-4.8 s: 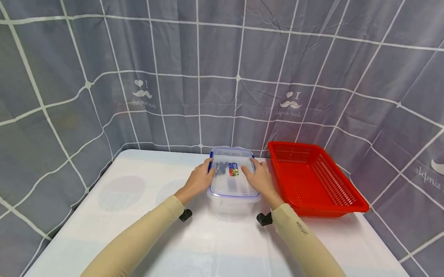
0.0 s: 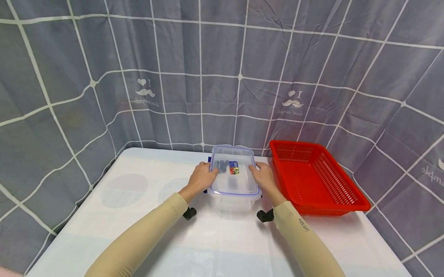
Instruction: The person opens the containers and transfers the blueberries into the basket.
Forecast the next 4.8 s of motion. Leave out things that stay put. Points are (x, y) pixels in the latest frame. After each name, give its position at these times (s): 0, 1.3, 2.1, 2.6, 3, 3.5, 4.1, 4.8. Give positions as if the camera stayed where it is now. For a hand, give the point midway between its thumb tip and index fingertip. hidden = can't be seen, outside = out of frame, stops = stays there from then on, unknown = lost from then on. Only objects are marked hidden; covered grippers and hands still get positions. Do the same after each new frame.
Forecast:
clear plastic lid with blue rim: (234, 169) (234, 165) (226, 156) (206, 151) (191, 150) (174, 154) (166, 164) (166, 172)
left hand: (212, 167) (213, 163) (203, 157) (182, 150) (164, 145) (148, 150) (141, 161) (142, 169)
right hand: (252, 164) (252, 157) (246, 145) (226, 139) (210, 139) (194, 148) (185, 164) (183, 172)

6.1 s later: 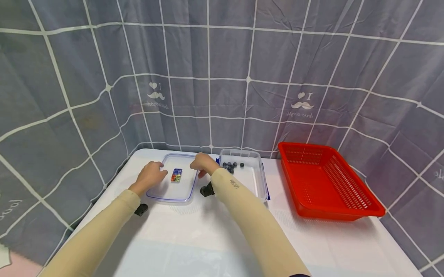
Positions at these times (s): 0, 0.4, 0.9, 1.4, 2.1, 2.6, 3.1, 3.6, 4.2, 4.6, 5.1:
left hand: (161, 169) (173, 166) (193, 165) (208, 174) (217, 177) stops
right hand: (193, 166) (196, 161) (210, 153) (221, 150) (234, 153) (235, 157) (237, 164) (237, 166) stops

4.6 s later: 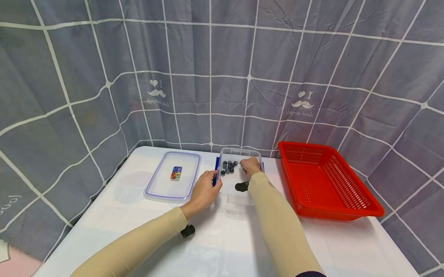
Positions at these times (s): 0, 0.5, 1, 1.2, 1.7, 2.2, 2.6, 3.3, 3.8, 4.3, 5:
blueberry: hidden hidden hidden hidden hidden hidden hidden (236, 164) (234, 156) (237, 144) (260, 140)
right hand: (241, 165) (238, 166) (237, 166) (237, 166) (235, 167) (234, 166) (234, 166) (234, 165) (232, 157) (236, 146) (260, 142)

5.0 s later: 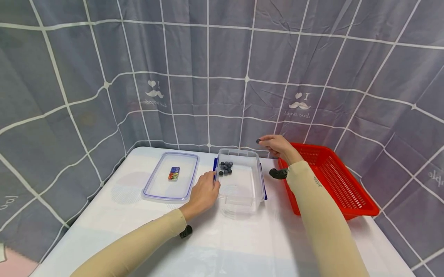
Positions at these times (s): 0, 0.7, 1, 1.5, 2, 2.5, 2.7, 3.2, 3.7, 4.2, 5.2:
blueberry: (257, 141) (284, 145) (294, 152) (304, 164) (307, 172) (300, 181) stops
right hand: (257, 142) (284, 147) (292, 154) (307, 168) (311, 175) (304, 165) (292, 159) (276, 147) (261, 145) (243, 146) (229, 157)

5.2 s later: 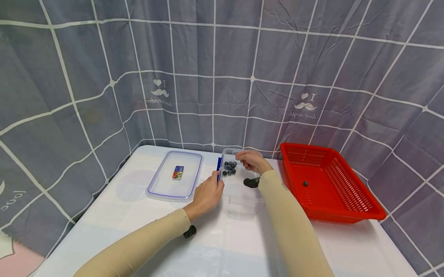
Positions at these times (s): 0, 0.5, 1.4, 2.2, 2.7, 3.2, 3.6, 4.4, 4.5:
blueberry: (233, 172) (233, 172) (233, 172) (234, 172) (233, 172) (234, 167) (234, 160) (242, 145) (244, 143)
right hand: (234, 157) (233, 164) (233, 169) (231, 171) (231, 171) (231, 168) (233, 161) (242, 146) (244, 144)

